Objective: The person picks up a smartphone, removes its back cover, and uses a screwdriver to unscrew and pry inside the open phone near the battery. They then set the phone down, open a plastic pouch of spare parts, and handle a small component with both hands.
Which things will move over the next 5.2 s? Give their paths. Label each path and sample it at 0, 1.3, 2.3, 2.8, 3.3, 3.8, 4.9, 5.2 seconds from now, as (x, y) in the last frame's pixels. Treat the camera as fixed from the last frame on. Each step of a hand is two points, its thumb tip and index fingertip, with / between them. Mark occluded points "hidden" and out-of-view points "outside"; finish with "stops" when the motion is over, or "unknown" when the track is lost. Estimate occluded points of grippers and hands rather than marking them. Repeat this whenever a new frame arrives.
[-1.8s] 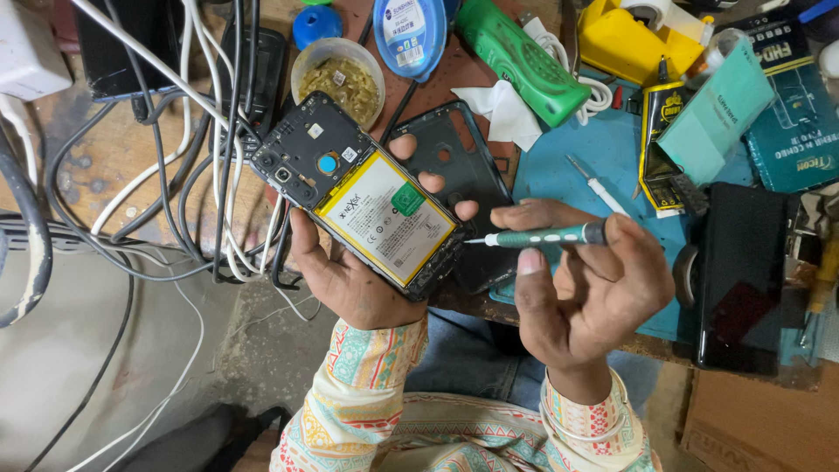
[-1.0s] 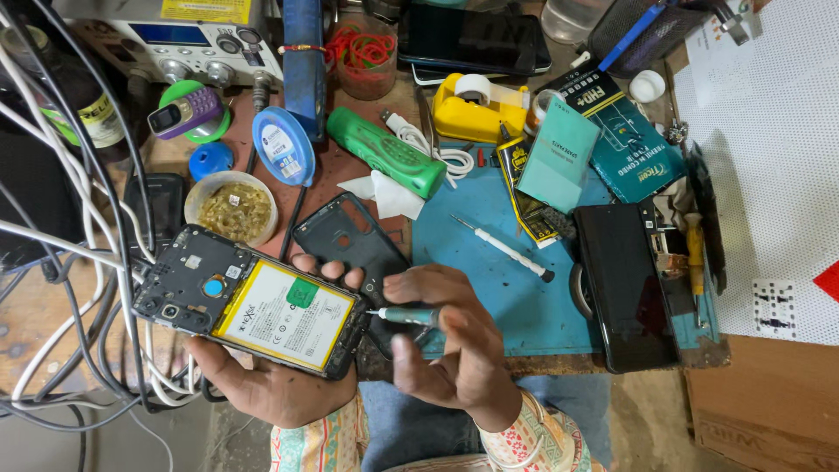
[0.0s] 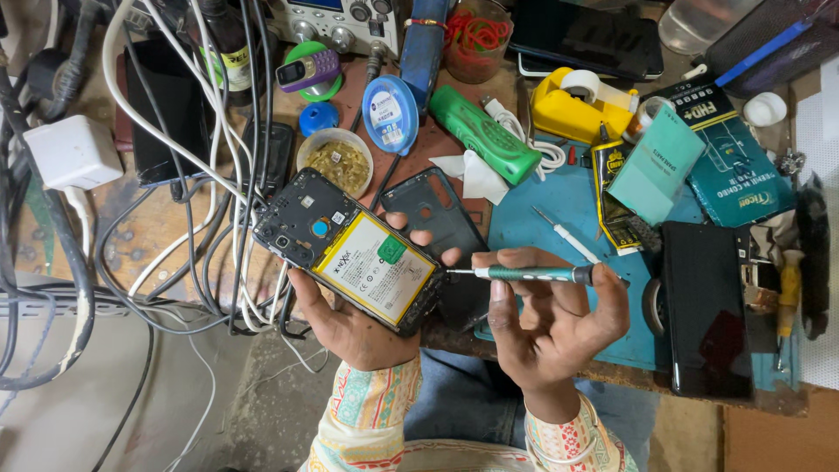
green precision screwdriver: (531, 274) (517, 280) (518, 289) (522, 293) (523, 295) (520, 291) (520, 278) (487, 288)
right hand: (500, 288)/(595, 265) (497, 293)/(578, 273) (496, 296)/(581, 289) (498, 301)/(581, 297) (500, 303)/(577, 299) (493, 295)/(581, 289) (487, 291)/(581, 234) (458, 282)/(541, 222)

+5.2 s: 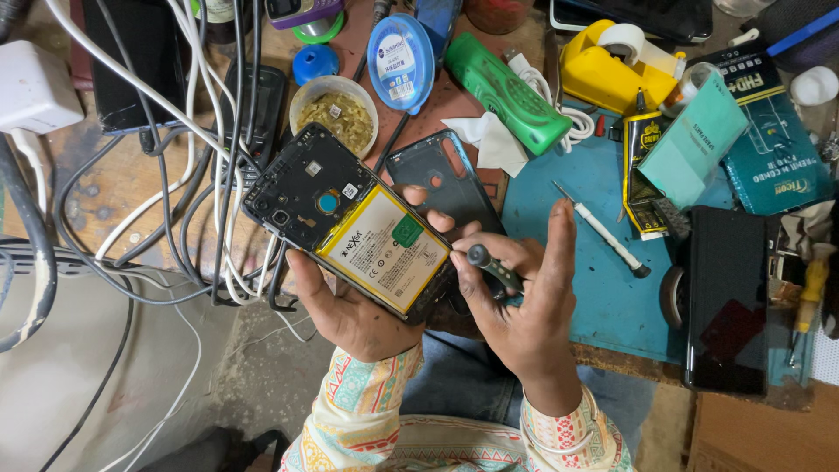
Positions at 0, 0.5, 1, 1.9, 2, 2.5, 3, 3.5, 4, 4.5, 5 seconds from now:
open smartphone with exposed battery: (354, 223) (350, 223) (346, 223) (344, 220) (344, 220) (343, 224) (344, 223) (343, 220) (334, 220) stops
green precision screwdriver: (496, 270) (526, 267) (571, 288) (539, 330) (547, 322) (544, 310) (539, 324) (546, 335) (510, 321) stops
left hand: (282, 257)/(377, 183) (279, 260)/(372, 179) (271, 251)/(349, 174) (274, 255)/(365, 178) (274, 256)/(361, 181) (270, 264)/(369, 186) (271, 259)/(367, 178) (270, 258)/(364, 184) (264, 261)/(350, 185) (266, 265)/(350, 183) (265, 272)/(350, 186)
right hand: (463, 260)/(564, 203) (503, 258)/(567, 215) (550, 294)/(660, 298) (493, 342)/(607, 369) (504, 334)/(625, 354) (514, 313)/(636, 328) (507, 343)/(621, 352) (500, 350)/(616, 338) (470, 330)/(576, 346) (477, 318)/(570, 329) (477, 325)/(572, 331)

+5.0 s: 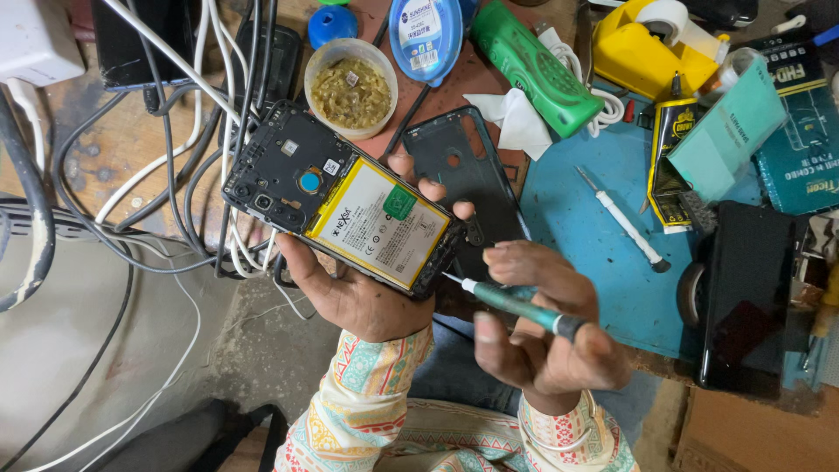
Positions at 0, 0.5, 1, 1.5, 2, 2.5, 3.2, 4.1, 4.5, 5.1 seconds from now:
open smartphone with exposed battery: (343, 202) (343, 199) (342, 199) (341, 199) (342, 197) (343, 199) (345, 199) (344, 204) (334, 204) (302, 200)
green precision screwdriver: (516, 307) (516, 303) (525, 292) (517, 296) (538, 293) (574, 232) (566, 298) (484, 341) (462, 354) (416, 345)
left hand: (269, 246)/(362, 162) (273, 241)/(362, 160) (273, 242)/(360, 159) (270, 243)/(361, 161) (269, 243)/(360, 160) (271, 241)/(361, 160) (272, 243)/(362, 159) (273, 244)/(357, 156) (261, 240)/(342, 161) (218, 228)/(310, 155)
right hand: (485, 312)/(591, 324) (491, 305)/(595, 318) (492, 299)/(597, 307) (485, 299)/(592, 305) (496, 298)/(624, 297) (540, 243)/(622, 214) (527, 285)/(620, 257) (544, 352)/(451, 297) (422, 344)/(489, 393) (388, 354)/(414, 333)

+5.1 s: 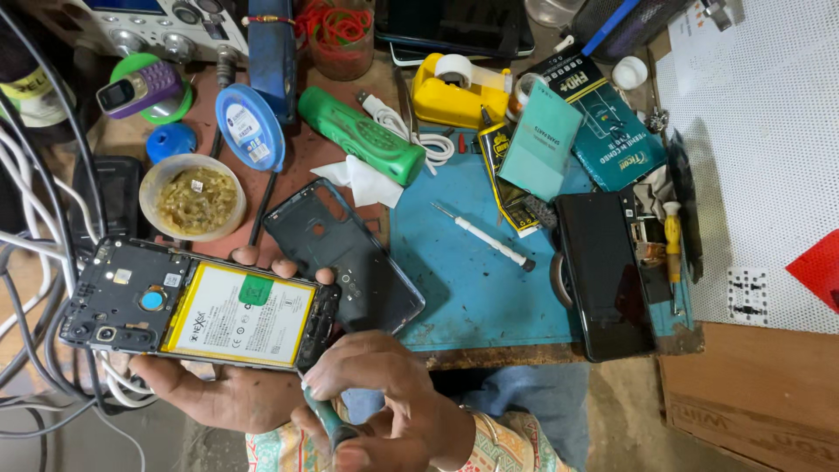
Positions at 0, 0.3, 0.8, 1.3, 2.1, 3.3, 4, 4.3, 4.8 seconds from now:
open smartphone with exposed battery: (201, 305) (213, 306) (238, 299) (241, 297) (242, 296) (240, 298) (228, 297) (224, 283) (228, 287)
green precision screwdriver: (328, 418) (359, 402) (367, 376) (408, 353) (477, 252) (397, 378) (390, 346) (402, 302) (406, 308)
left hand: (113, 365)/(194, 261) (131, 364)/(208, 256) (168, 357)/(235, 250) (172, 358)/(235, 250) (173, 357)/(233, 251) (173, 359)/(237, 248) (167, 362)/(222, 248) (172, 356)/(208, 239) (175, 357)/(213, 246)
right hand: (307, 437)/(316, 408) (327, 430)/(351, 407) (359, 385)/(408, 376) (389, 371)/(466, 338) (452, 276)/(470, 231) (383, 386)/(438, 386) (391, 355)/(443, 320) (389, 328)/(454, 268) (396, 327)/(451, 280)

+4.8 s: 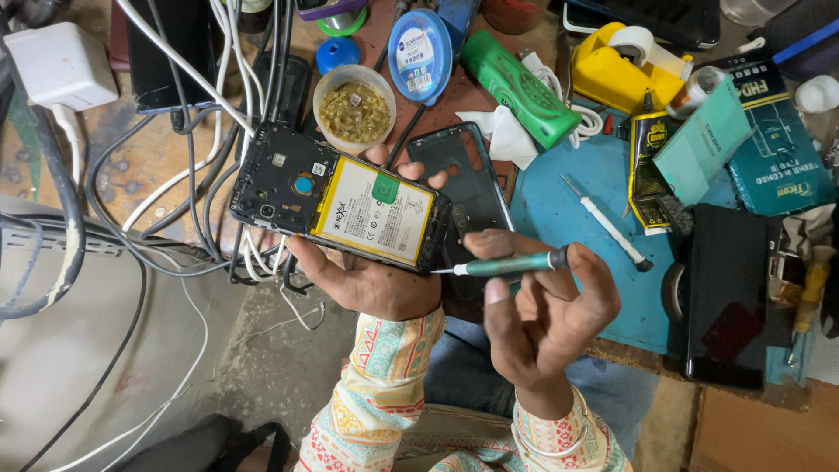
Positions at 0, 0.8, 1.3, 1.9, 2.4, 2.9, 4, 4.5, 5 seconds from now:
open smartphone with exposed battery: (341, 199) (340, 197) (342, 195) (343, 195) (347, 194) (348, 194) (367, 193) stops
green precision screwdriver: (506, 265) (502, 271) (525, 269) (515, 269) (506, 284) (522, 267) (584, 236) (611, 246) (511, 257)
left hand: (284, 245)/(339, 159) (284, 243)/(342, 158) (283, 242)/(345, 155) (283, 242)/(347, 156) (284, 237)/(357, 154) (288, 236)/(360, 155) (298, 221)/(379, 155) (294, 232)/(376, 161) (297, 225)/(385, 159)
right hand: (484, 282)/(570, 249) (476, 284)/(574, 253) (495, 281)/(604, 258) (481, 287)/(585, 258) (477, 295)/(574, 278) (484, 282)/(599, 257) (554, 246)/(600, 219) (581, 263)/(590, 224) (478, 264)/(494, 228)

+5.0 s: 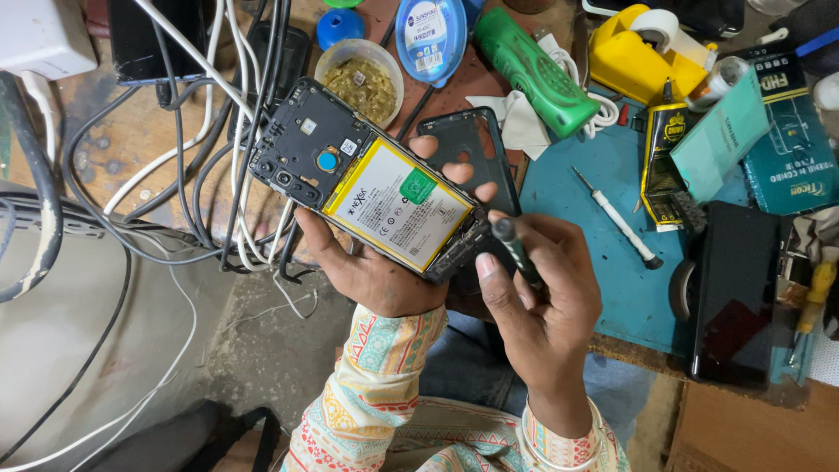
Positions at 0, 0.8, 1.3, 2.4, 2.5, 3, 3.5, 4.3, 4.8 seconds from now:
open smartphone with exposed battery: (367, 180) (391, 176) (388, 176) (415, 178) stops
green precision screwdriver: (518, 252) (593, 291) (523, 269) (633, 334) (623, 332) (603, 322) (603, 321) (603, 321) (597, 325)
small black phone speaker cover: (459, 248) (572, 238) (573, 230) stops
left hand: (294, 213)/(389, 144) (319, 188)/(408, 134) (315, 190)/(404, 132) (343, 180)/(439, 141) (345, 181)/(448, 144) stops
right hand: (483, 258)/(501, 221) (579, 287)/(587, 261) (469, 297)/(549, 230) (642, 343)/(606, 307) (614, 333)/(589, 304) (582, 315)/(565, 289) (584, 316)/(565, 292) (586, 318)/(563, 293) (584, 323)/(562, 292)

